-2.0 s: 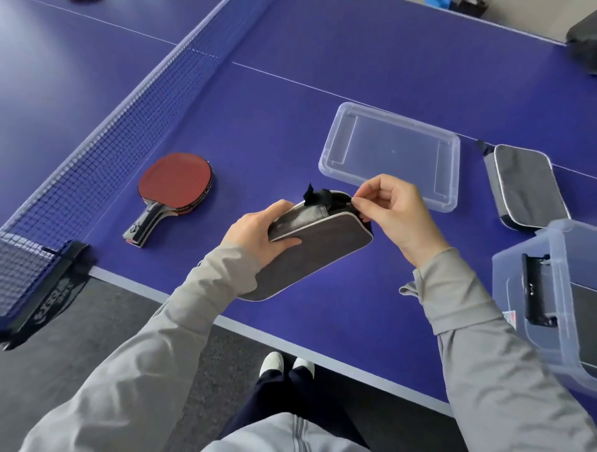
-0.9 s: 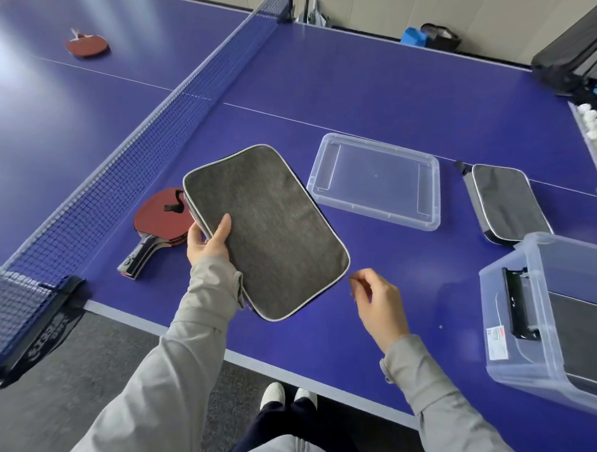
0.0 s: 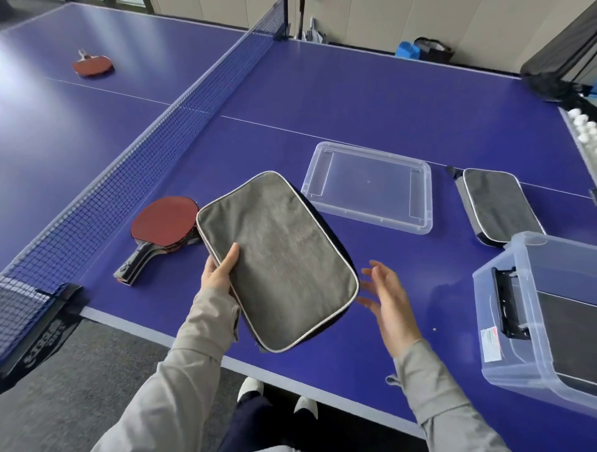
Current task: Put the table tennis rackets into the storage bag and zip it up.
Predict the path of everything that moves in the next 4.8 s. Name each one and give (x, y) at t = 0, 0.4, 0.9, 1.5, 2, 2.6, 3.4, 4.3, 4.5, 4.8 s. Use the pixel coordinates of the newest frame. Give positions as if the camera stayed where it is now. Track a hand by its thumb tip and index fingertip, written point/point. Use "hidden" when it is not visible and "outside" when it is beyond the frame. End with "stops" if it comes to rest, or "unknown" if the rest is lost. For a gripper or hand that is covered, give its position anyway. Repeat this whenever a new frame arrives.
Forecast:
gray zippered racket bag: (278, 261) (281, 263) (258, 236) (252, 266) (263, 282) stops
stacked pair of red rackets: (162, 229) (162, 229) (162, 229) (162, 229) (162, 229) (162, 229) (162, 226) (291, 271) (300, 279) (304, 276)
left hand: (239, 246)/(237, 246) (265, 243)/(237, 231) (270, 254)/(272, 236) (197, 265)/(203, 235) (200, 283)/(198, 253) (169, 273)/(153, 248) (148, 262)/(134, 267) (279, 313)/(267, 315) (291, 323)/(279, 323) (299, 321)/(285, 320)
right hand: (373, 270)/(364, 264) (320, 263)/(313, 259) (260, 269)/(258, 255) (317, 301)/(327, 279) (328, 331)/(335, 303) (303, 331)/(324, 304) (305, 336)/(327, 305) (319, 350)/(342, 313) stops

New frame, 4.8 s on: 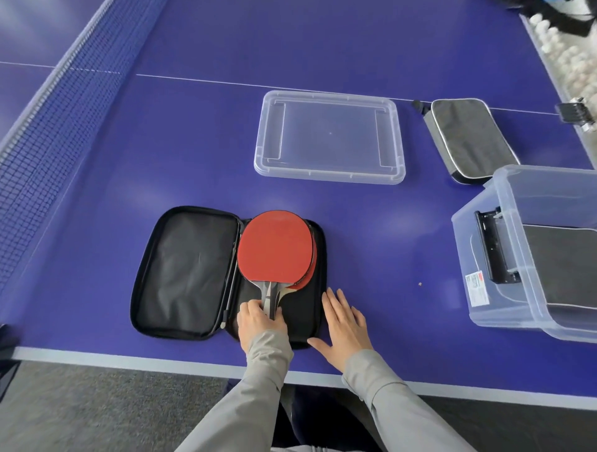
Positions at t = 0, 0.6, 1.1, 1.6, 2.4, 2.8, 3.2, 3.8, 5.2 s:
gray zippered racket bag: (229, 277) (229, 277) (229, 277) (233, 277) (233, 277) (234, 277) (234, 277) (229, 273) (290, 286)
left hand: (278, 308)/(263, 310) (277, 317)/(261, 314) (198, 302)/(174, 299) (144, 322)/(133, 315) (247, 361)/(244, 345) (248, 355)/(244, 345) (146, 319)/(107, 312) (149, 330)/(135, 305) (272, 279)/(259, 276)
right hand: (308, 334)/(325, 290) (308, 334)/(325, 290) (309, 334)/(325, 290) (303, 330)/(325, 291) (267, 362)/(277, 352) (268, 354)/(279, 349) (304, 367)/(310, 335) (304, 360)/(308, 330) (333, 302)/(336, 280)

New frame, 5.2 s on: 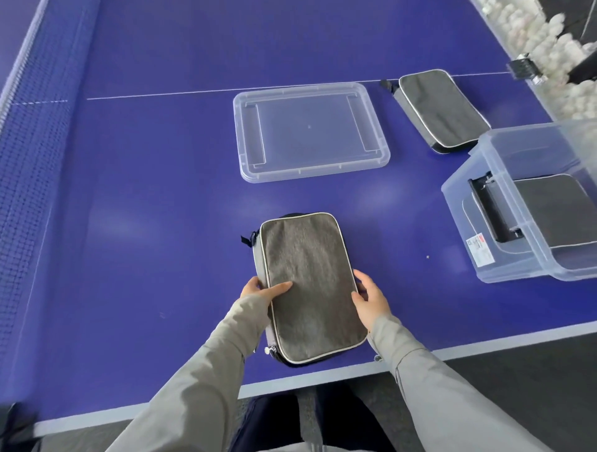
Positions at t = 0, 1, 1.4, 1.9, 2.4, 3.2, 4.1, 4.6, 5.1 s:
gray zippered racket bag: (308, 287) (285, 238) (269, 239) (275, 251) (289, 256) (260, 265) (259, 266) (223, 231) (229, 221)
left hand: (292, 285)/(277, 285) (267, 241)/(244, 259) (251, 243)/(226, 260) (245, 249)/(229, 256) (260, 256)/(240, 233) (237, 270)/(226, 217) (241, 272)/(236, 220) (186, 233)/(169, 220) (207, 238)/(206, 231)
right hand: (354, 293)/(351, 271) (303, 308)/(331, 304) (316, 299)/(316, 311) (369, 269)/(374, 274) (356, 238)/(354, 237) (337, 198)/(336, 194) (272, 193)/(265, 195) (286, 224)/(307, 193) (265, 240)/(294, 224)

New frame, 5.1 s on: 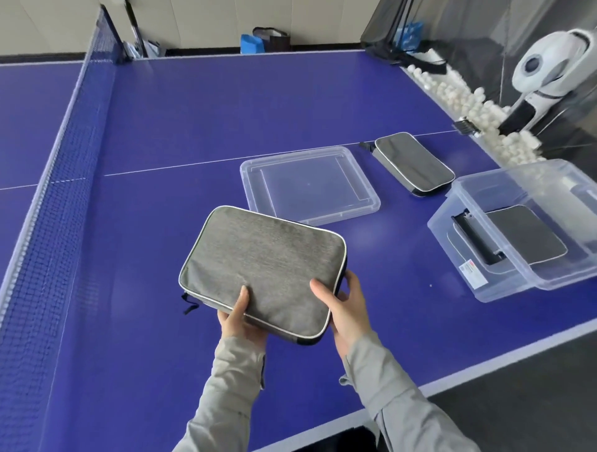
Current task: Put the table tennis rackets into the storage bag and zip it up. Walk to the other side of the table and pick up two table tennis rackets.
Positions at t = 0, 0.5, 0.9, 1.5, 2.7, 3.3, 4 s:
gray zippered racket bag: (264, 272) (370, 291) (527, 328) outside (539, 219) (526, 230) (553, 226)
left hand: (252, 289)/(245, 283) (268, 280)/(269, 277) (426, 328)/(412, 299) (513, 295)/(489, 265) (517, 244)/(485, 227) (510, 255)/(471, 244) (538, 231)/(509, 208)
right hand: (310, 284)/(329, 268) (448, 308)/(439, 281) outside/(582, 305) outside (570, 226)/(563, 200) (561, 237)/(553, 212) (577, 208)/(572, 183)

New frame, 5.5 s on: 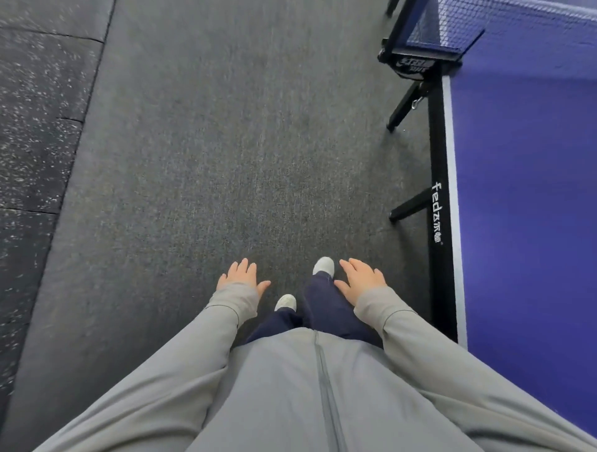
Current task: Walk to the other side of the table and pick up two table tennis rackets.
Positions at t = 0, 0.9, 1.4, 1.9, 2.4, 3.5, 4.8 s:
left hand: (267, 279)/(251, 262) (274, 120)/(259, 115) (209, 36)/(196, 39) outside outside outside outside
right hand: (337, 279)/(342, 260) (333, 129)/(336, 122) (272, 36)/(280, 33) outside outside outside outside

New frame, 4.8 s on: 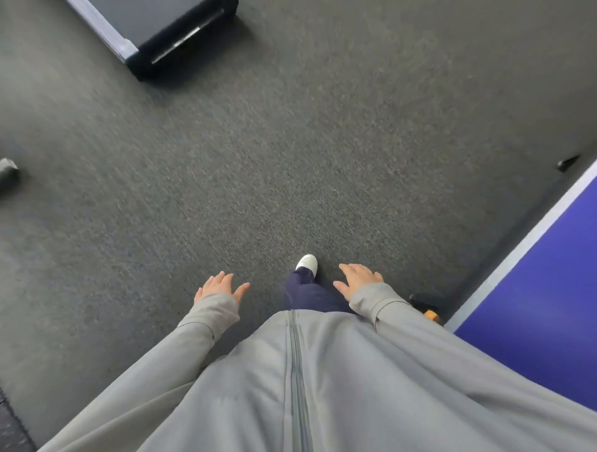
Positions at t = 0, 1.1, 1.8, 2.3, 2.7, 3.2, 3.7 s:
left hand: (246, 283)/(230, 273) (453, 90)/(452, 82) outside outside outside outside outside
right hand: (335, 280)/(341, 266) (463, 134)/(471, 145) outside outside outside outside outside

